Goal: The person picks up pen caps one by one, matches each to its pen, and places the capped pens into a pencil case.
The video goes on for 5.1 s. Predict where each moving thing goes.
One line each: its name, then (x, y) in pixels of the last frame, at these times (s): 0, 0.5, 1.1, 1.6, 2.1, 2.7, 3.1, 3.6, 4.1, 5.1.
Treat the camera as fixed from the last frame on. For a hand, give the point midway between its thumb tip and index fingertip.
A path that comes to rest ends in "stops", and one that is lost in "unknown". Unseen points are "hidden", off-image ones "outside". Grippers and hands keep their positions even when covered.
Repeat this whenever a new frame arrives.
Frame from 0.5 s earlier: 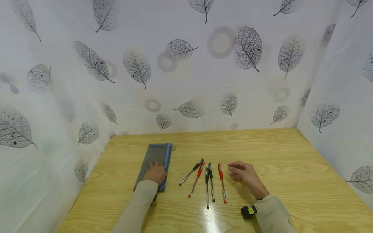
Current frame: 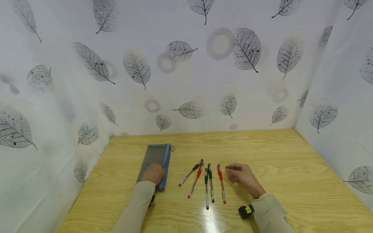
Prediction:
red gel pen: (221, 183) (221, 183) (221, 183) (222, 184) (223, 184) (223, 180) (224, 180) (224, 179) (220, 176) (184, 167)
right hand: (226, 169) (224, 171) (224, 173) (221, 175) (220, 179) (222, 174) (222, 172) (222, 173) (218, 170) (183, 161)

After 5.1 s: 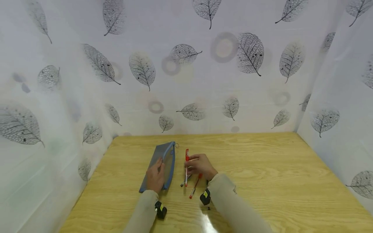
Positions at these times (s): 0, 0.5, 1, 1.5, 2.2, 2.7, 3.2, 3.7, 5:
red gel pen: (186, 168) (177, 166) (171, 166) hidden hidden hidden hidden hidden hidden
right hand: (186, 162) (176, 161) (171, 162) (173, 162) (190, 162) (210, 164) (214, 170) (214, 173) (213, 176)

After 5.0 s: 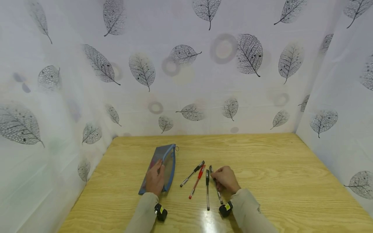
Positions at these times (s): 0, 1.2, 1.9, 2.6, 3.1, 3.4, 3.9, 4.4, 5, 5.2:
black gel pen: (216, 184) (214, 180) (201, 174) (177, 169) (172, 169) hidden hidden hidden hidden hidden
right hand: (212, 177) (213, 171) (201, 165) (178, 162) (172, 164) (171, 164) (177, 165) (191, 165) (204, 171) (205, 172)

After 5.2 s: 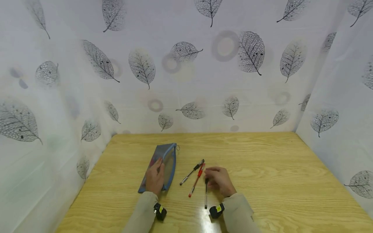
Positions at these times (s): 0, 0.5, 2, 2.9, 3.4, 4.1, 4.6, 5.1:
black gel pen: (206, 188) (207, 189) (212, 188) (211, 186) (198, 177) (175, 169) (173, 170) hidden
right hand: (205, 171) (206, 174) (206, 176) (207, 173) (194, 166) (174, 163) (173, 166) (181, 164)

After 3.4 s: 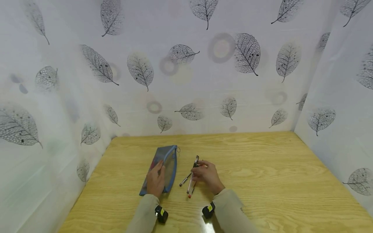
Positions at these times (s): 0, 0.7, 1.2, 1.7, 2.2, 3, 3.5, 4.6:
black gel pen: (192, 175) (172, 170) (170, 170) hidden hidden hidden hidden hidden
right hand: (193, 166) (173, 164) (173, 167) (180, 165) (200, 166) (201, 173) stops

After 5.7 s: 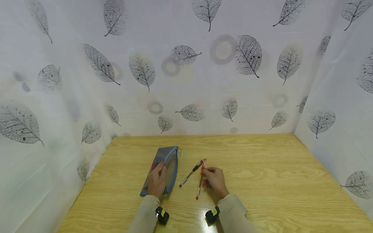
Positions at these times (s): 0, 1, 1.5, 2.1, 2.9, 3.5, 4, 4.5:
red gel pen: (201, 179) (179, 172) (171, 172) hidden hidden hidden hidden hidden
right hand: (201, 171) (180, 164) (172, 166) (173, 168) (194, 163) (198, 165) (196, 168) (195, 169)

